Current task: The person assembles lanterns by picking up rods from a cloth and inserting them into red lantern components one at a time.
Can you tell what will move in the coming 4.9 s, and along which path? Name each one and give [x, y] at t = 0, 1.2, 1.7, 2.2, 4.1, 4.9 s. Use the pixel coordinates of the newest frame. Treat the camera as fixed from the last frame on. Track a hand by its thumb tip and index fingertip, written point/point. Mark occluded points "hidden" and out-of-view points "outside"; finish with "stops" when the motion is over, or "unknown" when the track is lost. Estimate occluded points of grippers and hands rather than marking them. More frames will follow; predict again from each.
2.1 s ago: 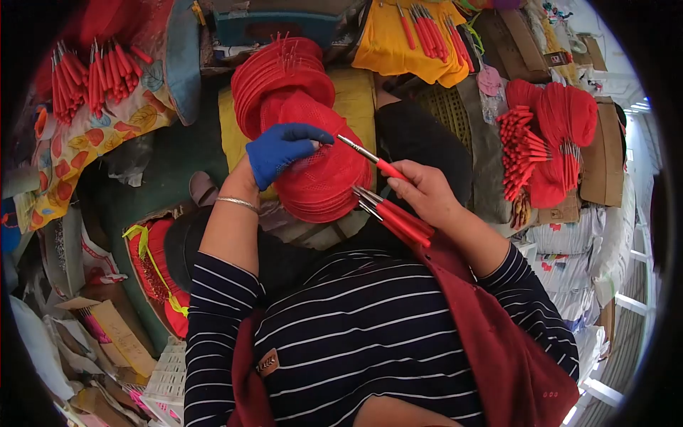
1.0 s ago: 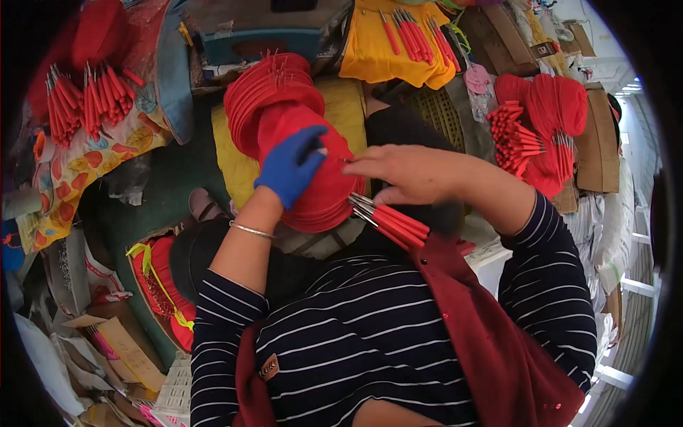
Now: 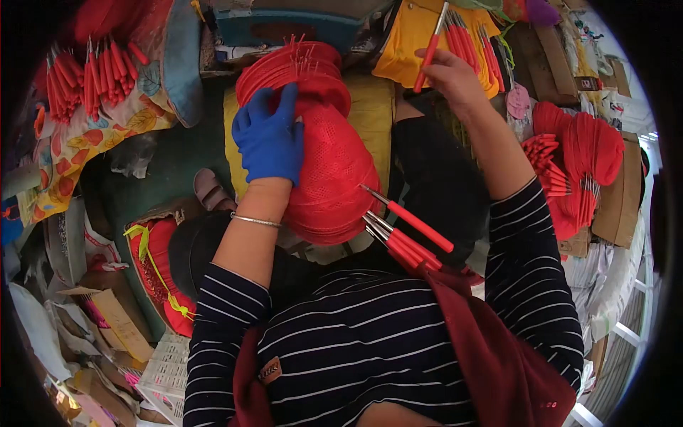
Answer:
red-handled metal rod: [431, 48] [362, 119] [371, 189] [381, 190] [403, 242] [403, 242]
left hand: [297, 120]/[295, 86] [320, 165]/[334, 155] [324, 157]/[336, 148] [340, 171]/[348, 162] [319, 161]/[321, 139] [283, 133]/[288, 116]
right hand: [424, 63]/[416, 54] [374, 141]/[358, 135] [386, 210]/[374, 195] [420, 205]/[412, 188] unknown

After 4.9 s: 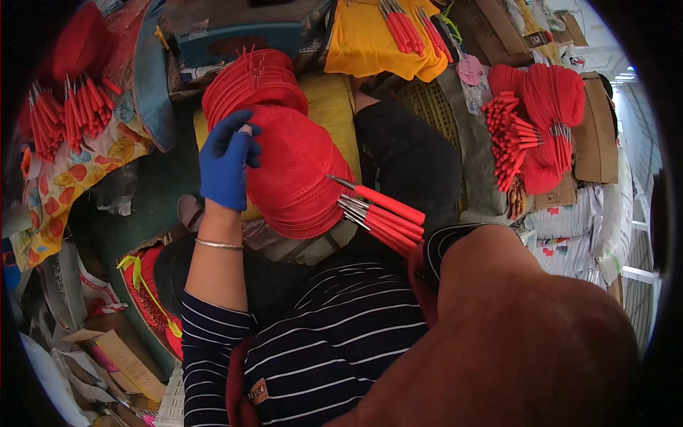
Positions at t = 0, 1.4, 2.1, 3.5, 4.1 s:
left hand: [247, 128]/[249, 114] [203, 122]/[233, 107] [212, 130]/[227, 111] [230, 134]/[221, 106] [224, 130]/[222, 114]

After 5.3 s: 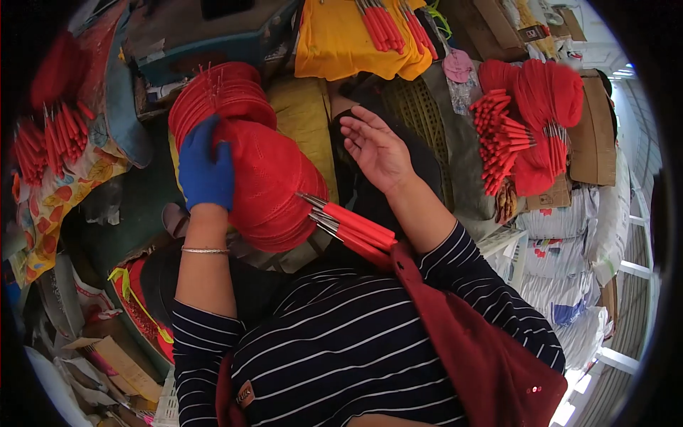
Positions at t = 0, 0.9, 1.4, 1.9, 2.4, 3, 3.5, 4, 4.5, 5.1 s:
red-handled metal rod: hidden hidden [368, 27] [311, 142] [297, 164] [300, 154] [303, 158] [281, 176] [334, 240] [334, 240]
left hand: [219, 141]/[213, 115] [227, 140]/[219, 125] [232, 155]/[242, 142] [237, 158]/[247, 148] [246, 162]/[252, 148] [256, 165]/[259, 151] [249, 162]/[256, 145] [278, 179]/[278, 151] [210, 139]/[203, 114] [245, 144]/[239, 127]
right hand: [364, 124]/[356, 110] [370, 51]/[367, 41] [365, 21]/[368, 12] [327, 170]/[322, 164] [315, 184]/[305, 166] [327, 167]/[304, 147] [324, 174]/[307, 154] [311, 186]/[302, 173] [343, 67]/[338, 56] [339, 45]/[342, 25]

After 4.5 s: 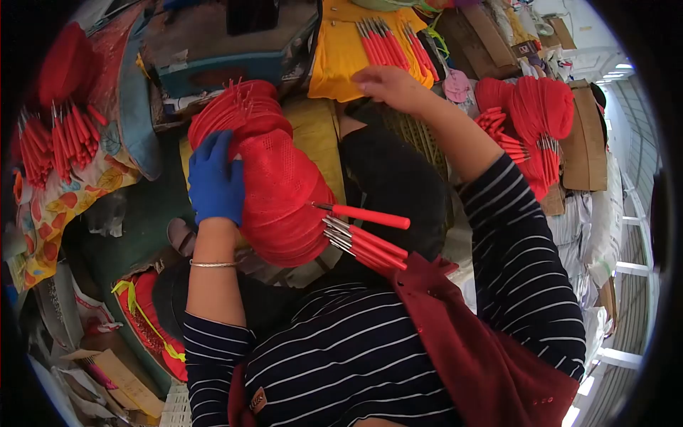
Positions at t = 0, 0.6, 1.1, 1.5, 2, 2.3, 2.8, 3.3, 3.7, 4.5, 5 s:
red-handled metal rod: hidden [357, 53] [296, 190] [315, 165] [320, 183] [291, 189] [301, 188] [310, 188] [365, 227] stops
red-handled metal rod: hidden hidden hidden hidden hidden hidden hidden hidden hidden [328, 133] [320, 179]
round red mesh piece: hidden hidden [267, 201] [272, 201] [274, 204] [271, 200] [286, 201] [262, 183] [279, 186] hidden hidden
left hand: [234, 155]/[228, 130] [270, 161]/[263, 145] [252, 182]/[264, 172] [257, 176]/[267, 166] [265, 176]/[273, 169] [289, 189]/[290, 168] [280, 183]/[271, 160] [283, 198]/[281, 175] [292, 211]/[294, 188] [264, 159]/[262, 149] [263, 173]/[270, 160]
right hand: [360, 91]/[354, 81] [355, 70]/[356, 49] [296, 213]/[285, 204] [328, 202]/[320, 196] [338, 203]/[331, 188] [322, 206]/[312, 194] [300, 190]/[267, 159] [273, 220]/[266, 199] [378, 77]/[377, 64] [324, 165]/[320, 163] [338, 203]/[332, 194]

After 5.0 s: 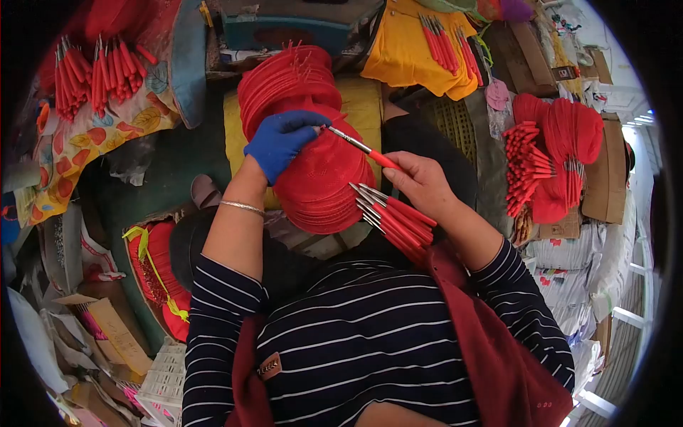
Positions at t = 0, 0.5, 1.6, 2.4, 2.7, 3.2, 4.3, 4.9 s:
red-handled metal rod: [367, 151] [375, 140] [370, 159] [392, 211] [392, 211] [392, 211] hidden hidden
red-handled metal rod: hidden hidden hidden hidden [433, 39] [377, 138] [346, 146] [394, 179]
round red mesh piece: [317, 155] [320, 161] [317, 163] [331, 157] [331, 157] hidden hidden hidden
round red mesh piece: hidden hidden hidden hidden hidden [318, 157] [314, 154] [334, 154]
left hand: [317, 131]/[325, 121] [325, 137]/[332, 130] [343, 169]/[347, 145] [294, 110]/[293, 86] [310, 108]/[304, 96] [319, 142]/[330, 135] [340, 158]/[340, 141] [294, 107]/[295, 79]
right hand: [387, 172]/[381, 164] [402, 157]/[391, 135] [395, 171]/[373, 158] [426, 39]/[426, 34] [430, 50]/[434, 36] [385, 164]/[382, 163] [375, 174]/[367, 159] [420, 63]/[420, 55]

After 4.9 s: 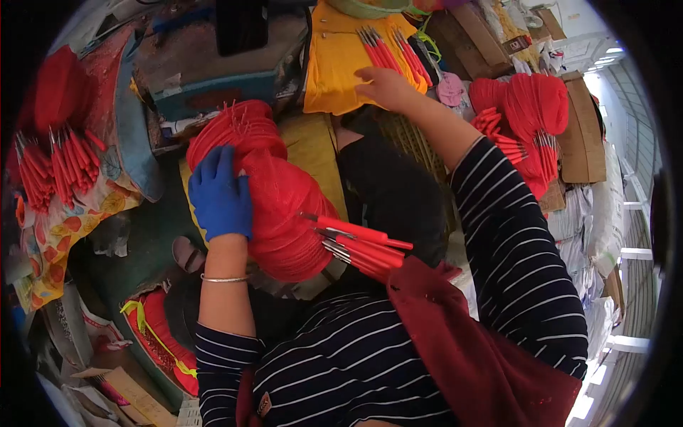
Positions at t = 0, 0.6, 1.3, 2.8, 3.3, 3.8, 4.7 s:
red-handled metal rod: hidden [362, 58] [315, 203] hidden [342, 218] stops
red-handled metal rod: hidden hidden hidden hidden hidden [347, 81] [309, 198]
round red mesh piece: hidden [254, 194] [252, 236] [256, 216] [285, 201] [285, 201] hidden
left hand: [238, 174]/[230, 147] [274, 194]/[280, 185] [259, 198]/[269, 188] [282, 211]/[283, 189] [237, 176]/[227, 148] [270, 187]/[269, 174] [254, 192]/[260, 183]
right hand: [357, 87]/[357, 76] [361, 79]/[358, 68] [333, 221]/[329, 214] [322, 247]/[301, 227] [391, 61]/[393, 54] [347, 116]/[344, 104] [334, 213]/[323, 198]

